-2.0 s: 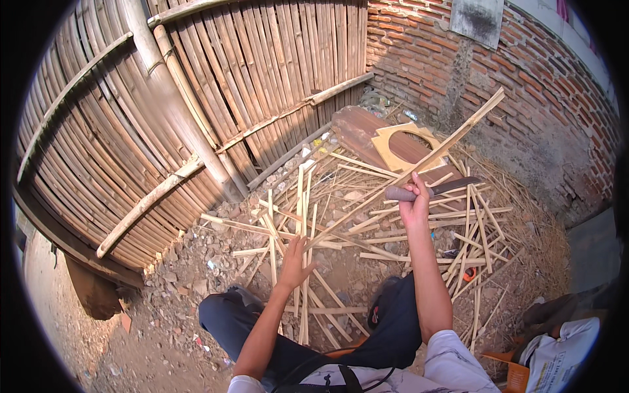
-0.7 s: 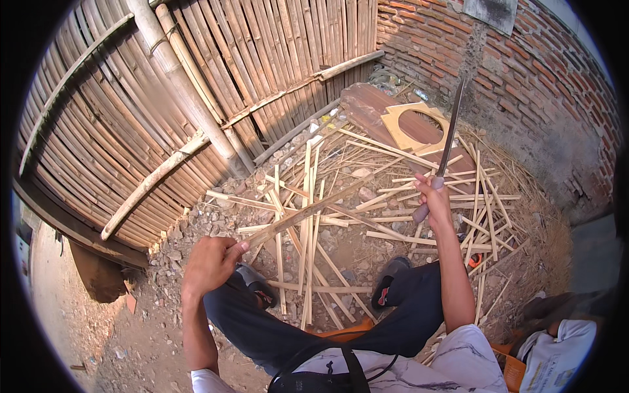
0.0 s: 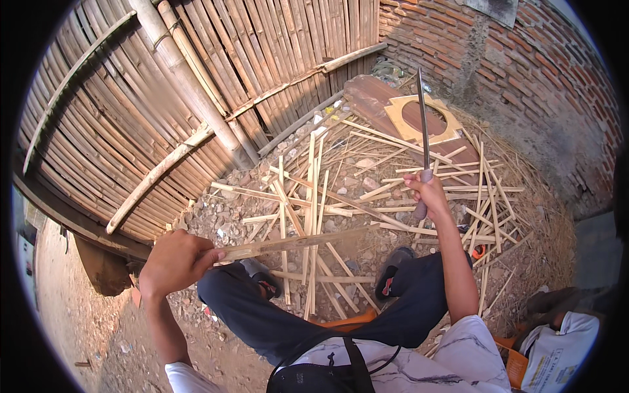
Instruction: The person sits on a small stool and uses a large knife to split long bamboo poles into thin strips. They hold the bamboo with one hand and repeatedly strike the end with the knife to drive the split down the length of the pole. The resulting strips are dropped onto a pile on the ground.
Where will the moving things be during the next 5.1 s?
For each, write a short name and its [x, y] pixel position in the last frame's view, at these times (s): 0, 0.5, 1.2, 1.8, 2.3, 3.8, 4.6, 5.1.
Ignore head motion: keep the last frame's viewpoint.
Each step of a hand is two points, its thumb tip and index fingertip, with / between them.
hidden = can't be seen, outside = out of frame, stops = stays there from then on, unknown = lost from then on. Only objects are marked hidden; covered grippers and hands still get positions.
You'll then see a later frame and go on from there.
large knife with dark blade: [426, 149] [409, 148] [405, 142] [401, 141] [402, 208] [363, 228] [347, 255] [354, 255]
long split bamboo slat: [290, 244] [253, 257] [262, 251] [288, 229] [310, 189] [321, 197] [316, 185] [316, 189]
left hand: [223, 254]/[209, 260] [182, 260]/[172, 265] [196, 253]/[181, 259] [252, 207]/[252, 183] [294, 114]/[301, 132] [289, 116]/[305, 144] [292, 112]/[297, 125] [301, 123]/[303, 144]
right hand: [408, 183]/[417, 184] [403, 189]/[402, 183] [403, 190]/[402, 182] [400, 189]/[400, 181] [364, 243]/[374, 242] [343, 262]/[346, 266] [336, 272]/[340, 275] [341, 269]/[346, 273]

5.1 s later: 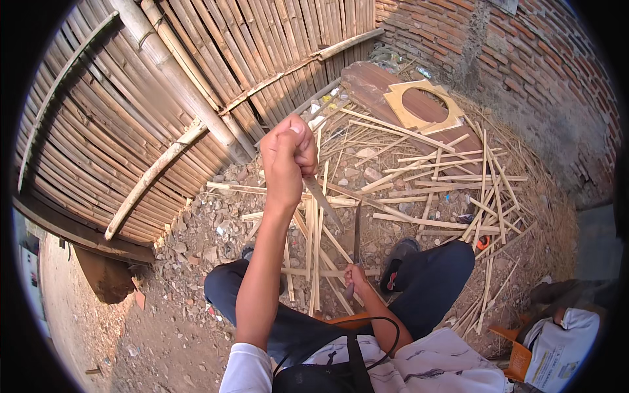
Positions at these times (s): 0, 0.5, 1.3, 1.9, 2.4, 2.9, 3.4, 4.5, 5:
large knife with dark blade: [357, 249] [354, 257] [362, 200] [366, 189] [346, 222] [351, 249] [350, 239] [348, 248] [361, 204]
long split bamboo slat: [317, 193] [327, 186] [307, 189] [307, 190] [304, 189] [304, 188] [300, 190] [304, 191] [259, 217]
left hand: [297, 118]/[300, 142] [298, 111]/[303, 131] [265, 112]/[273, 131] [262, 115]/[268, 132] [265, 116]/[270, 135] [267, 114]/[273, 134] [265, 119]/[270, 138] [265, 119]/[272, 139] [140, 206]/[158, 223]
right hand: [344, 263]/[349, 267] [343, 269]/[347, 273] [346, 241]/[351, 247] [348, 235]/[351, 241] [339, 254]/[342, 259] [343, 267]/[347, 270] [341, 262]/[346, 265] [342, 267]/[345, 270] [347, 241]/[348, 249]

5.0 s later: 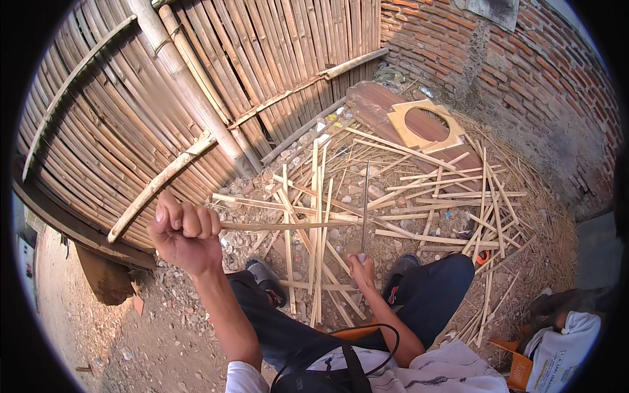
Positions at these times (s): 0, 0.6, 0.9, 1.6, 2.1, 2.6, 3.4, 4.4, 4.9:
large knife with dark blade: [365, 221] [330, 194] [337, 178] [411, 162] [439, 160] [434, 162] [297, 221] [299, 218] [343, 176]
long split bamboo slat: [275, 226] [284, 226] [283, 207] [289, 237] [326, 224] [340, 240] [331, 234] [329, 236] [328, 239]
left hand: [162, 208]/[177, 226] [112, 301]/[126, 309] [111, 308]/[123, 316] [119, 331]/[131, 337] [160, 302]/[152, 295] [341, 263]/[318, 244] [331, 248]/[320, 253] [340, 258]/[327, 271] [336, 275]/[325, 286]
right hand: [350, 257]/[351, 264] [352, 236]/[356, 233] [356, 227]/[360, 227] [396, 174]/[380, 176] [410, 169]/[399, 166] [407, 177]/[393, 173] [360, 238]/[360, 230] [356, 232]/[357, 224] [374, 214]/[376, 205]

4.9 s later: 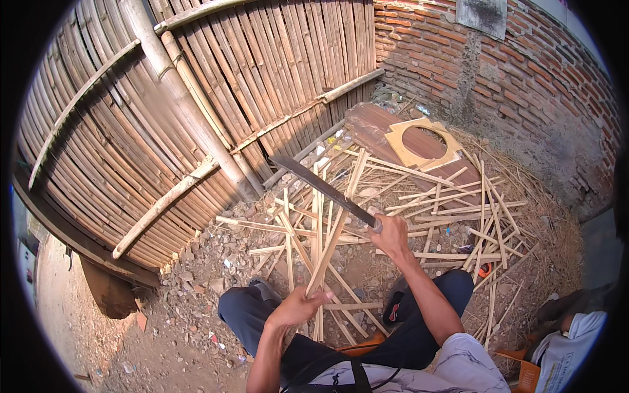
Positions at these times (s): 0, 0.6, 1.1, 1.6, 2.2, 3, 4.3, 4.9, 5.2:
large knife with dark blade: [339, 198] [334, 206] [321, 219] [317, 223] [320, 222] [317, 233] [397, 190] [428, 195] [439, 194]
long split bamboo slat: [324, 259] [326, 263] [325, 261] [325, 265] [325, 268] [327, 268] [271, 279] [290, 262] [300, 245]
left hand: [332, 293]/[322, 304] [324, 300]/[317, 305] [318, 284]/[306, 291] [317, 285]/[311, 296] [314, 284]/[308, 311] [311, 291]/[307, 317] [280, 283]/[264, 284] [297, 269]/[281, 260] [296, 255]/[280, 247]
right hand: [370, 234]/[372, 226] [369, 236]/[371, 231] [362, 248]/[363, 244] [357, 247]/[360, 243] [362, 242]/[365, 240] [365, 243]/[366, 237] [381, 214]/[378, 218] [400, 209]/[401, 217] [410, 204]/[411, 210]

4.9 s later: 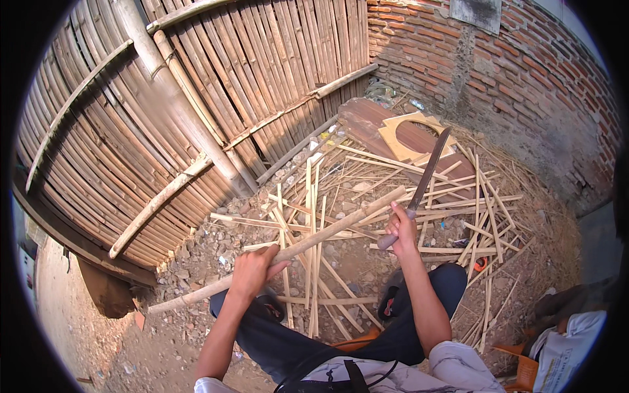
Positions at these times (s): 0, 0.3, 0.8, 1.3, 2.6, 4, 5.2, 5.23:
large knife with dark blade: [421, 189] [432, 188] [481, 169] [485, 109] [387, 177] [368, 207] [354, 263] [353, 262]
long split bamboo slat: [282, 256] [292, 239] [343, 187] [384, 177] [345, 198] [343, 204] [330, 211] [328, 208]
left hand: [290, 263]/[274, 254] [288, 249]/[272, 242] [323, 209]/[308, 204] [373, 212]/[363, 198] [345, 148]/[351, 140] [349, 152]/[340, 145] [326, 155]/[316, 146] [326, 155]/[315, 146]
right hand: [393, 203]/[394, 211] [403, 198]/[404, 203] [452, 166]/[455, 180] [436, 120]/[441, 131] [380, 220]/[381, 239] [362, 219]/[374, 227] [347, 275]/[354, 277] [347, 276]/[353, 278]

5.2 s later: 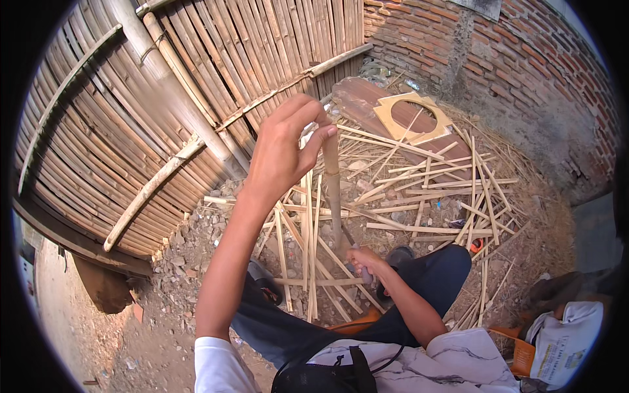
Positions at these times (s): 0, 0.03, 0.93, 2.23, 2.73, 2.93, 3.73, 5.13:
large knife with dark blade: [352, 243] [351, 241] [347, 268] [367, 232] [384, 187] [393, 179] [444, 146] [292, 215]
long split bamboo slat: [333, 187] [330, 184] [325, 194] [229, 237] [244, 230] [255, 232] [315, 190] [319, 226]
left hand: [328, 128]/[317, 119] [327, 128]/[316, 119] [314, 126]/[319, 112] [48, 240]/[47, 227] [77, 271]/[74, 260] [92, 289]/[87, 279] [255, 227]/[222, 191] [313, 248]/[309, 259]
right hand: [345, 255]/[352, 257] [345, 256]/[352, 258] [342, 273]/[343, 275] [368, 241]/[373, 246] [376, 186]/[361, 195] [380, 177]/[369, 182] [424, 157]/[421, 152] [332, 242]/[345, 231]

